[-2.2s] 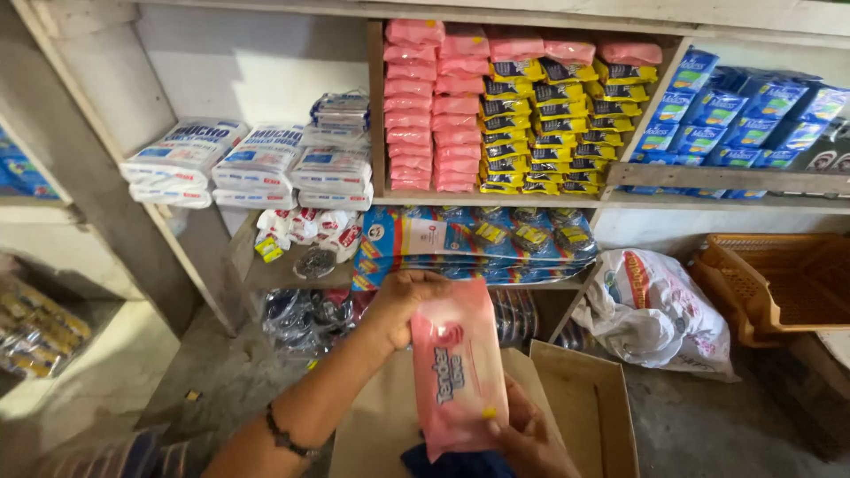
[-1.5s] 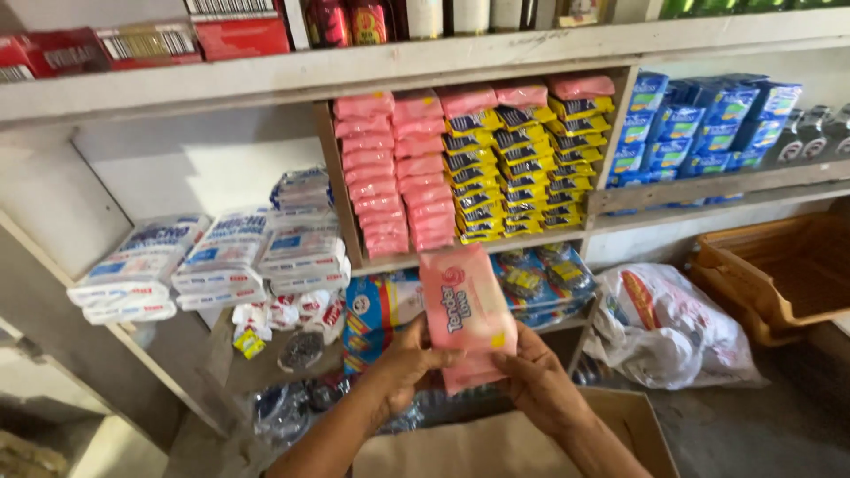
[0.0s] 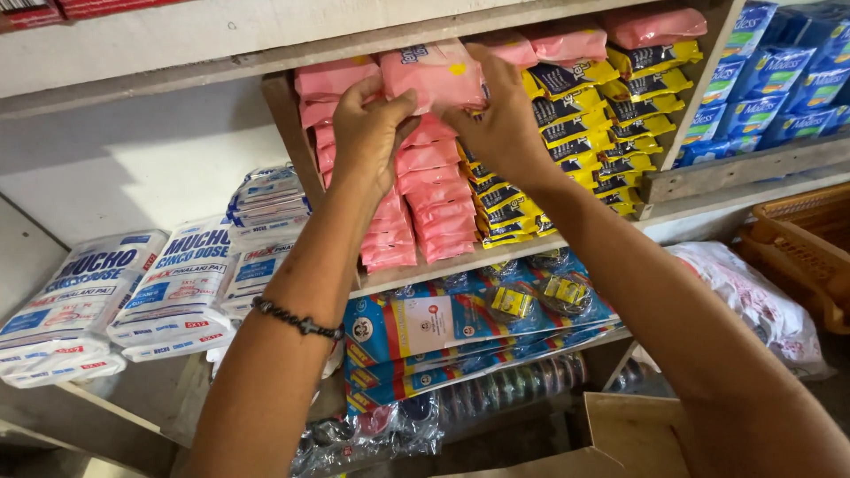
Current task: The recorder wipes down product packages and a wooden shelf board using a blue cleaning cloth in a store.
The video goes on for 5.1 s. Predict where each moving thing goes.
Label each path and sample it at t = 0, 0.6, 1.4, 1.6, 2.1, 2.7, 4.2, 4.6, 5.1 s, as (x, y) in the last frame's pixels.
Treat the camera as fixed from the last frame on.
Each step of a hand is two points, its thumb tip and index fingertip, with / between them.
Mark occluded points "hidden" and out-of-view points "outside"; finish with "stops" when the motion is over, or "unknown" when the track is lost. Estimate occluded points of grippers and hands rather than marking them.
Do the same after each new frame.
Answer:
pink Tender Love wipes pack: (433, 77) (416, 68) (418, 60) (416, 58) (415, 57) (419, 53) (398, 66) (407, 62) (418, 59)
left hand: (411, 97)/(388, 80) (389, 83)/(380, 75) (394, 81)/(386, 62) (392, 77)/(381, 59) (389, 99)/(394, 78) (397, 62)/(397, 70) (395, 83)/(393, 78) (403, 107)/(403, 88) (410, 108)/(413, 108)
right hand: (446, 111)/(471, 50) (452, 89)/(421, 45) (447, 82)/(440, 55) (444, 74)/(436, 50) (445, 90)/(438, 61) (434, 61)/(438, 59) (422, 73)/(424, 74) (436, 71)/(442, 74) (440, 70)/(442, 64)

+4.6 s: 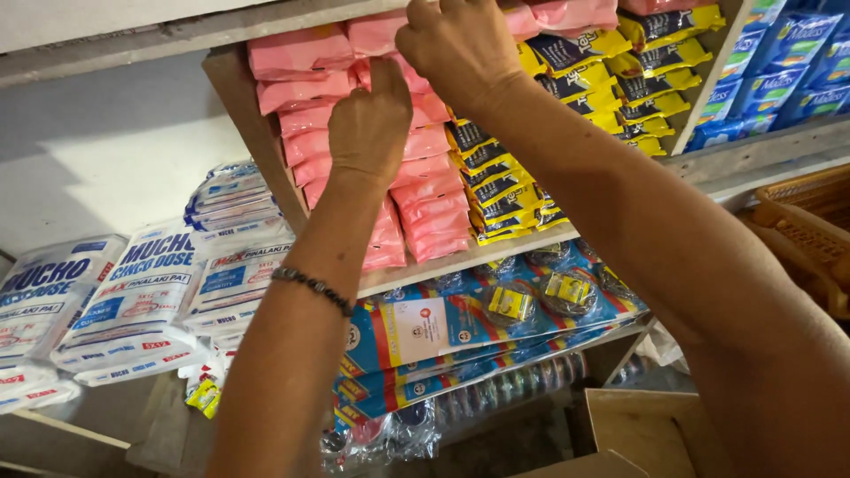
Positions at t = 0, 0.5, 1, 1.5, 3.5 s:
pink Tender Love wipes pack: (382, 33) (395, 29) (374, 36) (376, 31) (422, 29)
left hand: (382, 88)/(380, 66) (390, 89)/(393, 89) stops
right hand: (417, 45)/(424, 47) (422, 43)/(424, 36) (400, 30)/(401, 31) (404, 35)/(410, 38) unknown

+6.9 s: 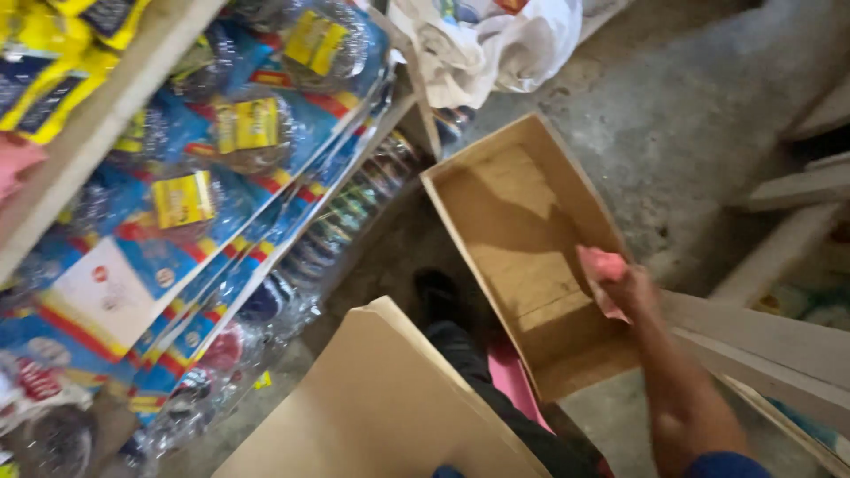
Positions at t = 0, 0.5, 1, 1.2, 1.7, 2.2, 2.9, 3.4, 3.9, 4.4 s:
pink Tender Love wipes pack: (604, 276) (610, 249) (587, 305) (480, 450) outside outside outside outside outside outside
open brown cardboard box: (538, 259) (628, 170) (756, 463) stops
right hand: (590, 275)/(608, 275) (610, 235)/(617, 245) (613, 311)/(600, 268) (513, 473)/(484, 399) outside outside unknown

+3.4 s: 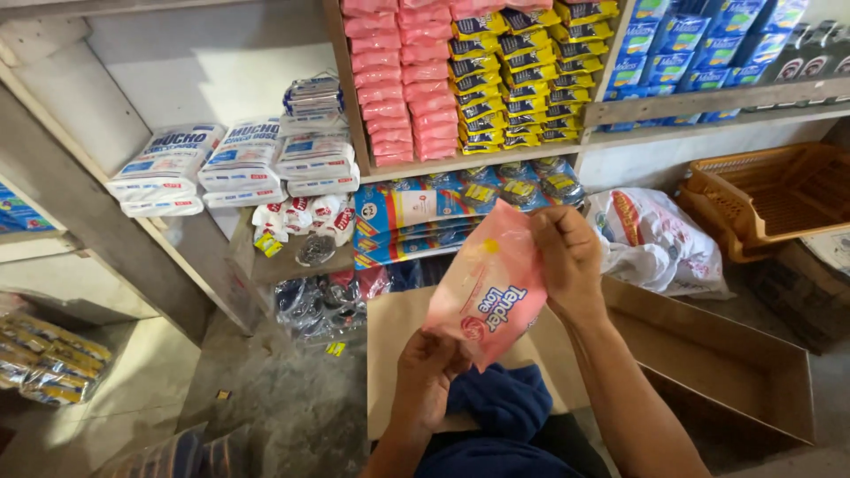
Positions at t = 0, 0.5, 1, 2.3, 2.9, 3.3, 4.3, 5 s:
pink Tender Love wipes pack: (489, 285) (481, 293) (444, 355) (476, 266) (494, 255) (507, 297) (465, 301) (458, 301)
blue cleaning cloth: (502, 397) (502, 397) (502, 397) (579, 346) (527, 297) (533, 218) (493, 255) (519, 322)
left hand: (448, 340)/(447, 341) (421, 346)/(413, 348) (357, 352)/(413, 325) (431, 250)/(469, 251) (446, 234)/(496, 244) (482, 283)/(515, 277) (418, 278)/(455, 273) (426, 289)/(468, 282)
right hand: (539, 224)/(530, 227) (551, 235)/(545, 245) (463, 265)/(456, 278) (598, 348)/(574, 327) (479, 336)/(470, 325) (499, 239)/(485, 223) (480, 273)/(472, 253) (508, 351)/(498, 327)

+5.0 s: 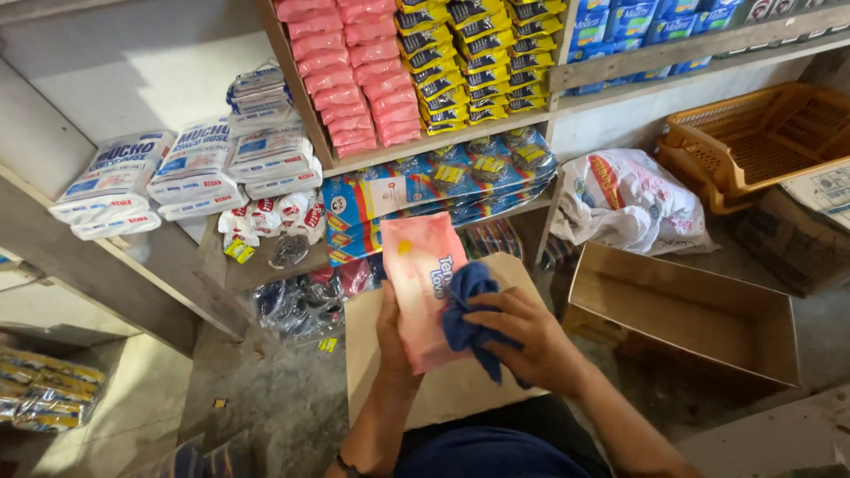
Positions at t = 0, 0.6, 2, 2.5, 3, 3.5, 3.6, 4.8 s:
pink Tender Love wipes pack: (428, 289) (459, 335) (468, 370) (458, 347) (455, 351) (450, 374) (451, 379) (442, 391)
blue cleaning cloth: (478, 316) (465, 276) (448, 297) (517, 372) (491, 338) (484, 303) (469, 300) (481, 299)
left hand: (393, 281)/(436, 269) (464, 333)/(452, 280) (462, 366)/(463, 354) (428, 324)/(425, 291) (447, 332)/(437, 299) (435, 332)/(457, 310) (438, 329)/(460, 312) (449, 336)/(465, 341)
right hand: (478, 340)/(465, 317) (468, 309)/(454, 285) (447, 332)/(437, 317) (480, 332)/(464, 330) (478, 344)/(472, 317) (483, 319)/(474, 299) (468, 328)/(459, 303) (475, 294)/(473, 275)

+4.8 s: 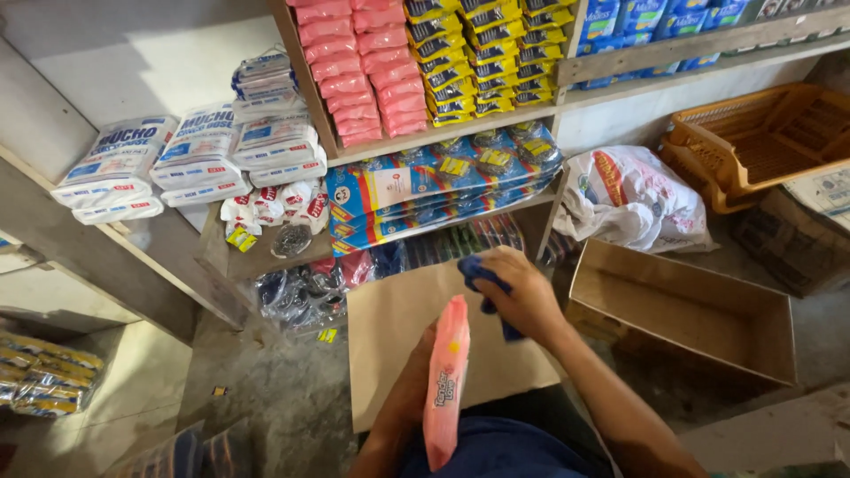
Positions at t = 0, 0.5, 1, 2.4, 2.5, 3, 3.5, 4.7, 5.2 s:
pink Tender Love wipes pack: (446, 381) (464, 368) (459, 374) (451, 369) (448, 367) (446, 365) (449, 374) (437, 371) (419, 353)
blue cleaning cloth: (489, 289) (493, 341) (479, 341) (481, 346) (475, 341) (488, 305) (470, 329) (456, 318) (451, 290)
left hand: (454, 326)/(470, 333) (440, 328)/(447, 309) (444, 314)/(447, 311) (420, 323)/(428, 311) (420, 326)/(447, 325) (429, 335)/(444, 328) (435, 339)/(449, 330) (422, 330)/(444, 332) (413, 327)/(435, 326)
right hand: (481, 286)/(479, 267) (473, 321)/(470, 311) (460, 324)/(455, 315) (464, 311)/(451, 315) (457, 308)/(447, 312) (488, 295)/(483, 287) (464, 326)/(448, 302) (448, 303)/(435, 291) (432, 279)/(429, 252)

